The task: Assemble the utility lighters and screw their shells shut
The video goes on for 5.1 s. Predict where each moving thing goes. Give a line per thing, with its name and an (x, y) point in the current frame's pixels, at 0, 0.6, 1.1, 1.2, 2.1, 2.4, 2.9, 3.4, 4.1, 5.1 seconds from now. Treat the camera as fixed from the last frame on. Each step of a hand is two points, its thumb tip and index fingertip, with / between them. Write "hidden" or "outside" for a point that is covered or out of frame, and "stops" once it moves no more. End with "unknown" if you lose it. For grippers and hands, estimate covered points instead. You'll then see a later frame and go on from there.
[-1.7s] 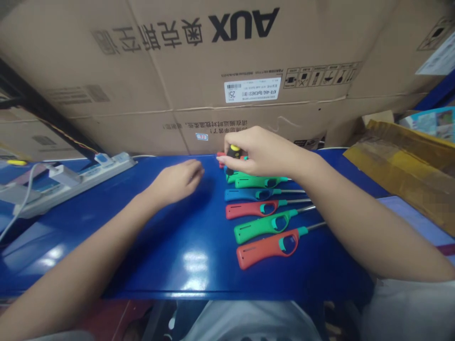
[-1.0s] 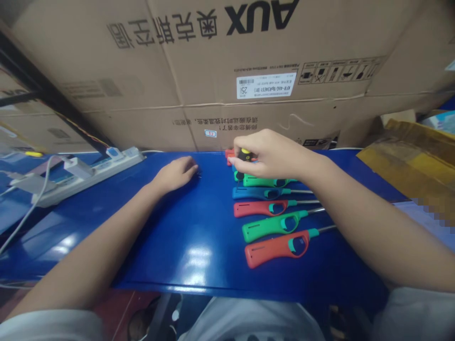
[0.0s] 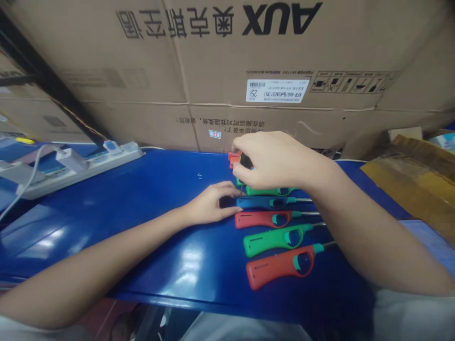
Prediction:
black and yellow screwdriver: (244, 165) (240, 171) (238, 172) (237, 172) (240, 172) (244, 170) (243, 171) (241, 169) stops
orange utility lighter: (286, 264) (286, 264) (286, 264) (286, 264) (290, 273) (290, 269) (273, 263) (267, 266) (264, 268) (264, 268)
green utility lighter: (277, 239) (277, 239) (277, 239) (277, 239) (285, 241) (287, 241) (272, 240) (268, 241) stops
red utility lighter: (267, 219) (267, 219) (267, 219) (267, 219) (272, 222) (276, 222) (269, 219) (262, 221) stops
left hand: (242, 210)/(246, 198) (242, 215)/(246, 204) (242, 216)/(248, 204) (242, 216)/(248, 204) (279, 300)/(287, 249) (308, 293)/(304, 226) (277, 279)/(286, 228) (254, 257)/(255, 243) (237, 212)/(239, 206) (238, 214)/(236, 209)
right hand: (237, 163)/(239, 163) (233, 169)/(230, 166) (233, 173)/(225, 165) (231, 175)/(225, 165) (236, 173)/(231, 168) (235, 170)/(232, 162) (235, 171)/(232, 159) (237, 171)/(234, 163) (235, 171)/(232, 164) (235, 175)/(228, 163)

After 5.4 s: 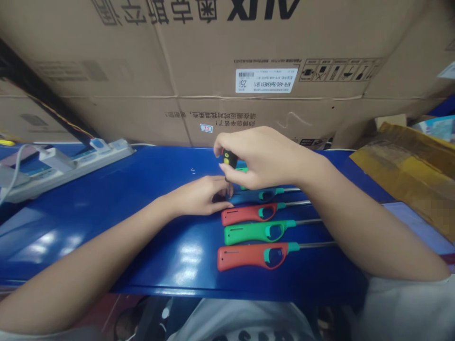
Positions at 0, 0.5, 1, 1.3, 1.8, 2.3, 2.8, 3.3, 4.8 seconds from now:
black and yellow screwdriver: (230, 162) (229, 164) (257, 147) (255, 150) (253, 150) (249, 149) (245, 149) (245, 146) (251, 152)
left hand: (231, 206)/(229, 201) (233, 206)/(229, 198) (235, 203)/(232, 198) (232, 196)/(232, 198) (235, 196)/(228, 197) (237, 195)/(228, 198) (236, 198)/(224, 199) (237, 198)/(227, 197) (235, 183)/(237, 176)
right hand: (225, 169)/(221, 158) (229, 168)/(221, 157) (254, 149)/(254, 147) (253, 150)/(256, 148) (250, 150)/(251, 149) (242, 149)/(236, 143) (238, 150)/(236, 144) (239, 148)/(238, 143) (242, 146)/(241, 147)

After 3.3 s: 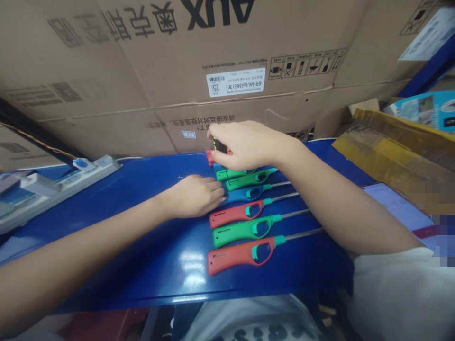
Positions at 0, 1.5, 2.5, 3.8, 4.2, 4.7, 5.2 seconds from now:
black and yellow screwdriver: (221, 150) (227, 155) (215, 156) (213, 155) (215, 153) (213, 154) (210, 157)
green utility lighter: (250, 180) (250, 180) (242, 184) (241, 183) stops
left hand: (223, 200)/(214, 201) (219, 186)/(222, 179) (222, 193)/(226, 182) (223, 194)/(219, 189) stops
right hand: (214, 153)/(215, 147) (215, 151)/(218, 151) (206, 155)/(205, 150) (205, 152)/(208, 153) (208, 151)/(207, 148) (207, 150)/(205, 152) (203, 153)/(206, 154)

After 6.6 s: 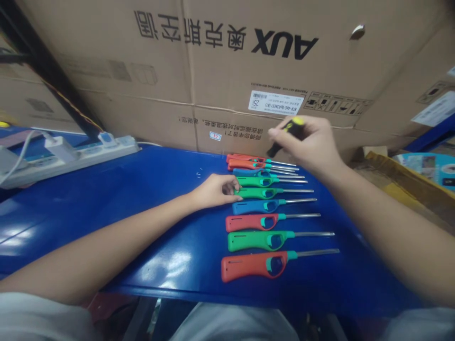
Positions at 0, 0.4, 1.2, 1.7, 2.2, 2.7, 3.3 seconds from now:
black and yellow screwdriver: (282, 139) (298, 198) (308, 222) (301, 223) (303, 225) (299, 223) (296, 222)
orange utility lighter: (259, 265) (259, 265) (262, 276) (262, 279) (264, 277) (267, 240) (270, 235)
green utility lighter: (260, 241) (260, 241) (260, 244) (258, 247) (270, 245) (244, 223) (218, 224)
red utility lighter: (255, 223) (255, 223) (256, 222) (253, 226) (264, 226) (223, 202) (217, 207)
blue utility lighter: (257, 207) (257, 207) (260, 207) (257, 208) (260, 209) (232, 188) (233, 200)
green utility lighter: (258, 193) (262, 192) (270, 194) (267, 195) (268, 196) (273, 196) (272, 202)
left hand: (243, 200)/(237, 192) (239, 193)/(238, 196) (228, 170)/(220, 176) (201, 167)/(195, 171) (251, 319)/(287, 230) (255, 256)/(278, 200) (204, 245)/(226, 185)
right hand: (269, 135)/(274, 139) (286, 205)/(278, 192) (314, 251)/(286, 193) (313, 246)/(283, 200) (312, 245)/(282, 204) (308, 233)/(282, 206) (305, 231)/(292, 217)

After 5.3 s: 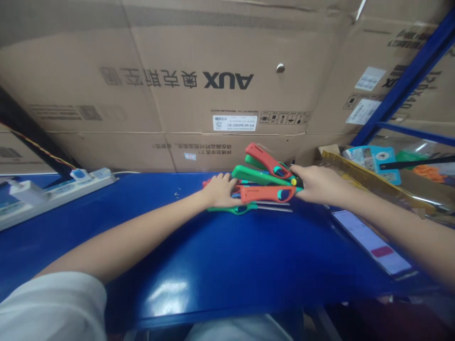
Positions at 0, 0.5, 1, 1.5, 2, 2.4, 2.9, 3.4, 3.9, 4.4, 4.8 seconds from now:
black and yellow screwdriver: (296, 181) (253, 176) (251, 190) (268, 249) (272, 242) (273, 249) (269, 245) (263, 214) (218, 173) (212, 179) (207, 179)
orange utility lighter: (269, 194) (236, 189) (232, 197) (235, 195) stops
red utility lighter: (270, 163) (235, 170) (226, 174) (226, 174) (226, 174) (226, 174) (226, 174) (226, 174) (226, 174) hidden hidden
green utility lighter: (262, 176) (228, 181) (224, 188) stops
green utility lighter: (232, 208) (245, 262) (242, 264) (241, 272) (246, 265) (245, 266) (240, 269) (243, 272) stops
blue utility lighter: hidden (246, 245) (244, 249) (239, 253) (244, 248) (243, 249) (239, 249) stops
red utility lighter: hidden (229, 214) (230, 213) (230, 212) (230, 212) (231, 210) (232, 205) stops
left hand: (249, 203)/(239, 185) (267, 252)/(245, 211) (263, 244)/(246, 210) (229, 203)/(233, 198) (228, 197)/(230, 189) (219, 232)/(236, 216) (223, 219)/(231, 204) (212, 215)/(222, 202) (218, 211)/(217, 201) stops
right hand: (289, 189)/(291, 179) (254, 187)/(252, 178) (246, 199)/(245, 192) (260, 289)/(238, 223) (266, 277)/(242, 229) (265, 274)/(244, 235) (260, 269)/(238, 227) (248, 222)/(241, 213) (204, 163)/(213, 168) (199, 172)/(208, 176) (201, 177)/(200, 174)

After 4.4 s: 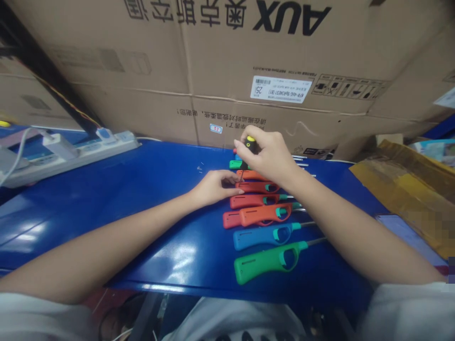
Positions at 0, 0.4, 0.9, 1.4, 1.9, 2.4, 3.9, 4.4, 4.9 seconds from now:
right hand: (235, 145)/(244, 151) (236, 151)/(233, 147) (239, 147)/(232, 141) (240, 147)/(234, 143) (238, 147)/(237, 145) (242, 151)/(240, 150) (243, 145)/(238, 143) (243, 148)/(236, 138) (243, 149)/(239, 145)

